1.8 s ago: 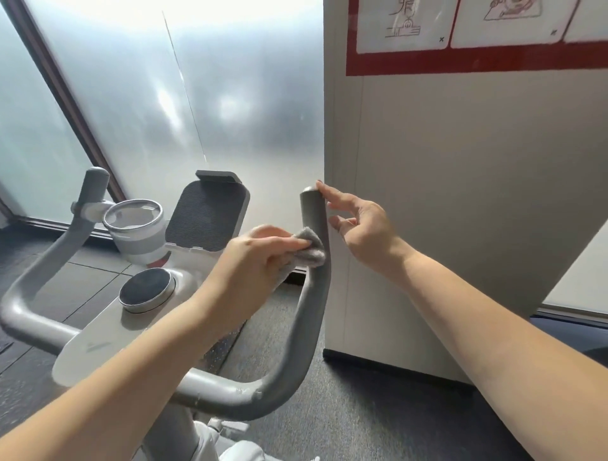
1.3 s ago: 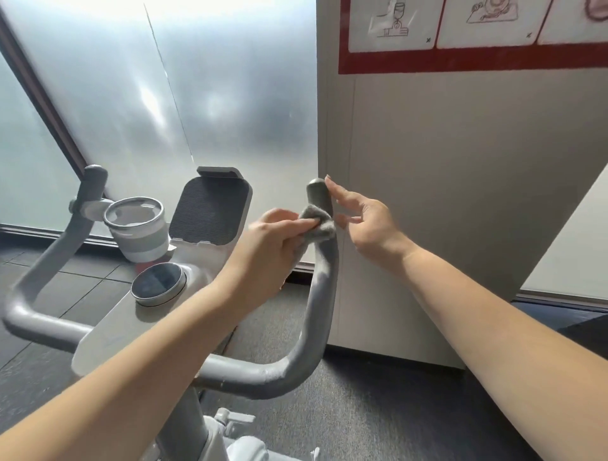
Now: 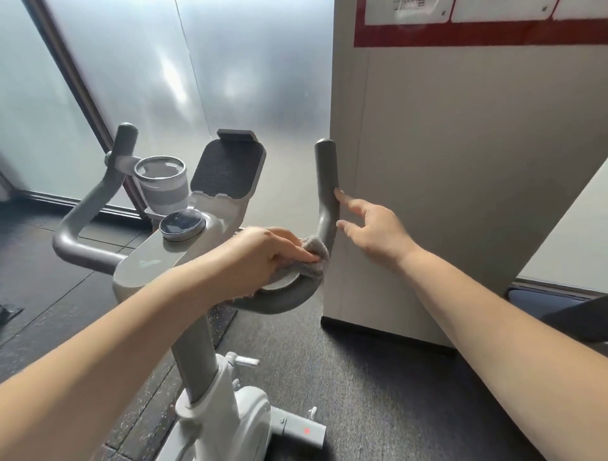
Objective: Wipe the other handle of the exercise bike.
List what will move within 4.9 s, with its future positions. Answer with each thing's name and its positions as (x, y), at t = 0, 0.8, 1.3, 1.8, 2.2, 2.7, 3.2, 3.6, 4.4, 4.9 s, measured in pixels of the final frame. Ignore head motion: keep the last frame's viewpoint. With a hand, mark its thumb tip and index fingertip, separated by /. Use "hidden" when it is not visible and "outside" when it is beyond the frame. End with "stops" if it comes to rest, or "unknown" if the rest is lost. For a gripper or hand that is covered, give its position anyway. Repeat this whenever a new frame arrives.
small gray towel: (312, 259) (294, 279) (261, 282) (236, 283) (222, 273) (230, 276) (263, 282) (279, 276) (309, 196) (308, 205)
left hand: (294, 259)/(315, 257) (281, 287)/(299, 279) (254, 294)/(270, 281) (230, 293)/(246, 281) (210, 282)/(220, 280) (213, 279)/(230, 284) (265, 270)/(265, 285) (300, 257)/(295, 273) (316, 169)/(316, 159) (317, 182)/(319, 171)
right hand: (340, 223)/(336, 188) (303, 242)/(329, 202) (292, 259)/(326, 218) (293, 259)/(324, 222) (295, 258)/(324, 222) (297, 255)/(323, 219) (317, 251)/(325, 221) (319, 237)/(324, 216) (316, 225)/(335, 196) (316, 226)/(335, 198)

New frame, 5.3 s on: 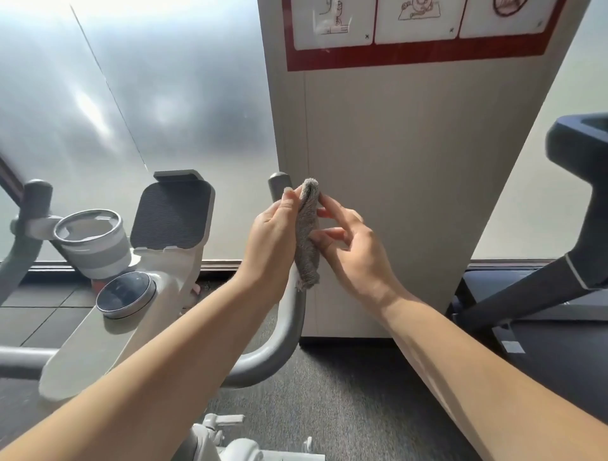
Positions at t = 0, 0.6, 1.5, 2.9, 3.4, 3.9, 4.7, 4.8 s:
small gray towel: (307, 233) (344, 252) (308, 199) (318, 262) (316, 306) (302, 350) (284, 376) (268, 389)
left hand: (293, 188)/(324, 196) (317, 201)/(349, 231) (291, 249)/(280, 192) (293, 283)/(295, 232) (293, 321)/(295, 294) (207, 354)/(223, 339) (156, 398)/(170, 359) (147, 393)/(162, 360)
right hand: (308, 230)/(314, 191) (332, 256)/(336, 224) (301, 209)/(299, 176) (311, 274)/(319, 257) (310, 312)/(316, 298) (300, 347)/(306, 332) (287, 370)/(300, 350) (274, 384)/(288, 366)

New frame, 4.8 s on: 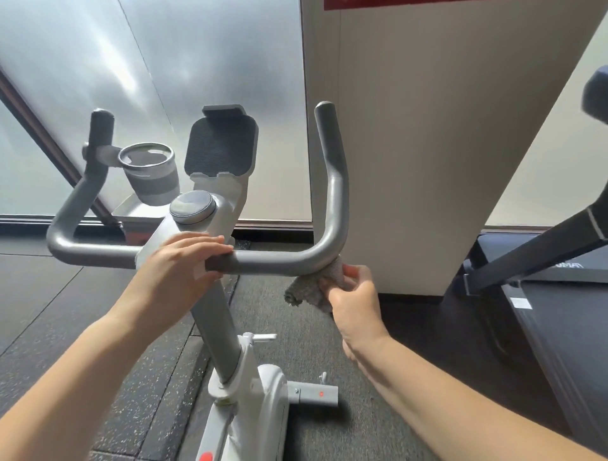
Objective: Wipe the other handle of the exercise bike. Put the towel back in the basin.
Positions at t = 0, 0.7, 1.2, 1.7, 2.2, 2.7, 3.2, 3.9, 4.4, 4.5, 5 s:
small gray towel: (314, 285) (230, 289) (315, 286) (355, 228) (343, 286) (438, 314) (579, 402) outside hidden hidden hidden
left hand: (219, 279)/(230, 253) (191, 273)/(219, 248) (195, 278)/(221, 254) (198, 276)/(225, 252) (206, 276)/(224, 249) (296, 340)/(302, 304) (397, 451)/(371, 382) outside unknown
right hand: (320, 282)/(331, 268) (235, 288)/(250, 274) (321, 286)/(331, 268) (358, 234)/(357, 210) (348, 287)/(340, 262) (437, 301)/(432, 279) (557, 406)/(561, 372) outside unknown

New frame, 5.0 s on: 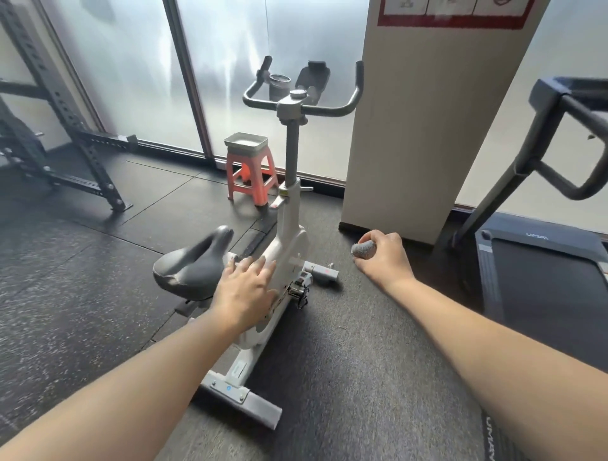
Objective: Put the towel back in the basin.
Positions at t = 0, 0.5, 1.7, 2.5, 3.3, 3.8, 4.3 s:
small gray towel: (364, 249) (216, 313) (6, 257) (45, 196) (137, 135) (165, 117) (204, 99)
left hand: (278, 286)/(274, 253) (101, 356)/(99, 306) outside outside (94, 140)/(99, 129) (132, 114)/(136, 104) (176, 99)/(179, 91)
right hand: (356, 259)/(359, 247) (201, 325)/(213, 309) (15, 260)/(2, 254) (43, 200)/(46, 192) (135, 139)/(136, 134) (163, 119)/(167, 114) (201, 101)/(205, 97)

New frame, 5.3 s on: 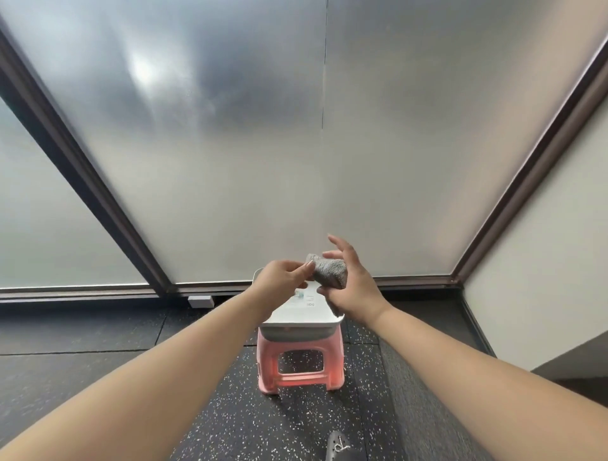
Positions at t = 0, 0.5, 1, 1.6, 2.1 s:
small gray towel: (329, 273) (314, 222) (303, 221) (297, 277) (295, 293)
left hand: (315, 262)/(317, 274) (307, 220)/(304, 217) (295, 219)/(295, 217) (299, 277)/(287, 254) (295, 294)/(291, 276)
right hand: (322, 289)/(326, 237) (310, 224)/(312, 211) (307, 222)/(312, 212) (302, 277)/(304, 273) (303, 293)/(299, 295)

